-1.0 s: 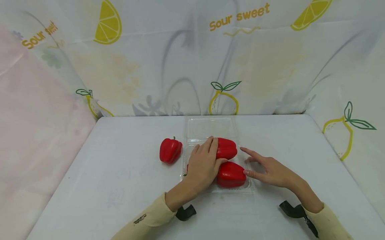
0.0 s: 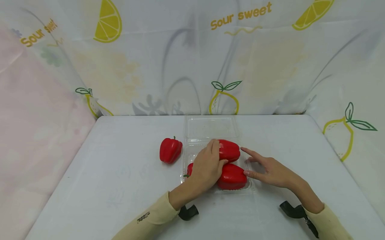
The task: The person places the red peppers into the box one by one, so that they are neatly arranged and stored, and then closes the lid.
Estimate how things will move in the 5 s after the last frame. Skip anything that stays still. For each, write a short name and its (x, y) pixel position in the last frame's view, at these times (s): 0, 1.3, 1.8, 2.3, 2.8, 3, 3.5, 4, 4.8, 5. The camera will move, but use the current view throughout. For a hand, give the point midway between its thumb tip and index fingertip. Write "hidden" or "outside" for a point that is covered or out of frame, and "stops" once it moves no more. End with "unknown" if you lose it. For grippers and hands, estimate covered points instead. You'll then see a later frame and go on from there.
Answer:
left hand: (220, 154) (220, 165) (219, 164) (216, 159) (211, 157) (208, 157) (199, 154) (189, 154) (178, 149) (176, 149)

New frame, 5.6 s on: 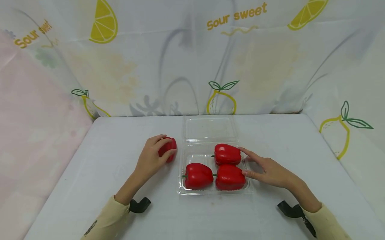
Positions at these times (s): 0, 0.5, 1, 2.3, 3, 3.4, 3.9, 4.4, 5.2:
red bell pepper: (167, 149) (163, 149) (162, 151) (166, 147) (181, 146) (192, 147) (200, 150) (201, 152) (200, 155)
left hand: (169, 147) (161, 145) (158, 149) (160, 147) (176, 147) (188, 148) (196, 151) (196, 152) (194, 154)

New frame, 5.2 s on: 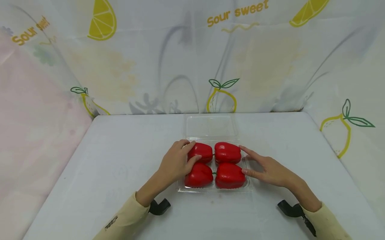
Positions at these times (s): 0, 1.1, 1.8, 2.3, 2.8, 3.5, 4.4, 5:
clear plastic box lid: (210, 126) (210, 126) (210, 126) (210, 126) (211, 123) (212, 115) (215, 155) (214, 164)
left hand: (194, 153) (182, 142) (179, 133) (179, 132) (178, 131) (178, 132) (175, 152) (176, 165)
right hand: (239, 161) (239, 159) (242, 132) (238, 130) (237, 127) (240, 132) (244, 150) (244, 162)

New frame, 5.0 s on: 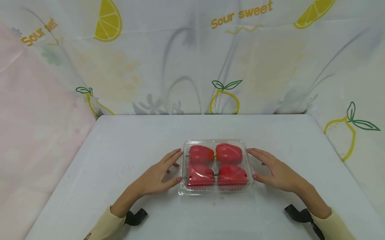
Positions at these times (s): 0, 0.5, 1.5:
left hand: (179, 165) (177, 175) (177, 180)
right hand: (247, 164) (246, 172) (248, 183)

